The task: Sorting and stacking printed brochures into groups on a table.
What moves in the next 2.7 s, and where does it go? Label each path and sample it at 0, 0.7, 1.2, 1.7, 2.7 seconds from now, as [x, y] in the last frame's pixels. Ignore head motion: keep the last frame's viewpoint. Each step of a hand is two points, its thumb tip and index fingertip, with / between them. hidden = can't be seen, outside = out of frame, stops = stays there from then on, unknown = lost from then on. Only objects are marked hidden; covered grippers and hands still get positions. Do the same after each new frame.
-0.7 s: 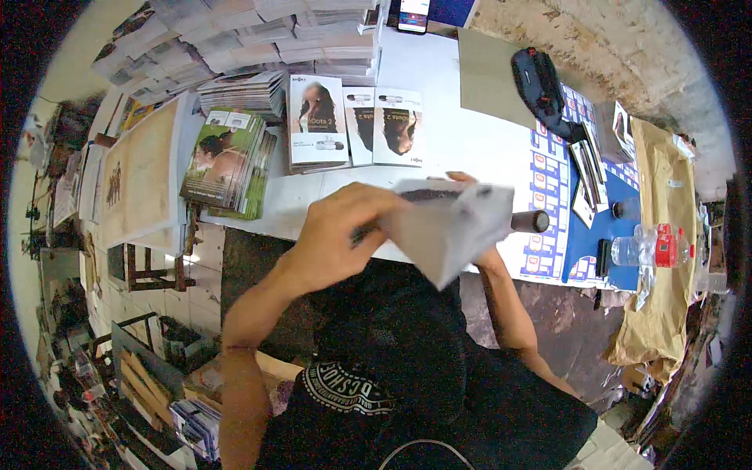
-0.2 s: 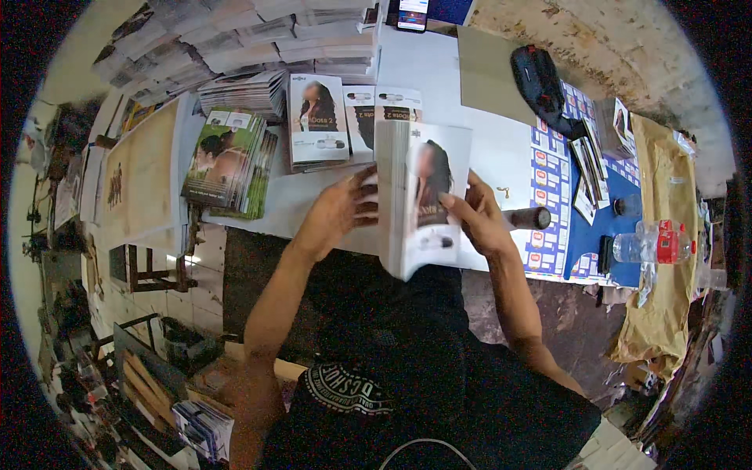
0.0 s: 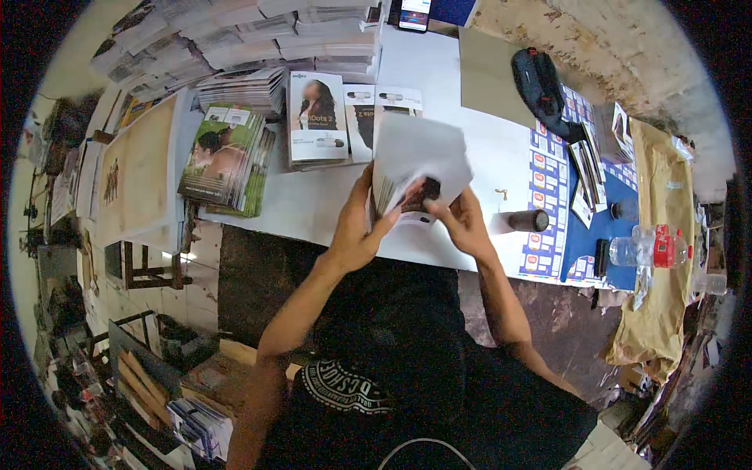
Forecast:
stack of white brochures with a woman's portrait: [418, 170] [411, 198] [443, 189] [446, 223] [450, 213]
left hand: [394, 209]/[374, 162] [388, 234]/[373, 194] [432, 190]/[418, 179] [474, 183]/[453, 141] [439, 206]/[406, 169]
right hand: [429, 202]/[432, 171] [420, 236]/[431, 200] [460, 199]/[460, 188] [458, 223]/[459, 215] [463, 227]/[473, 208]

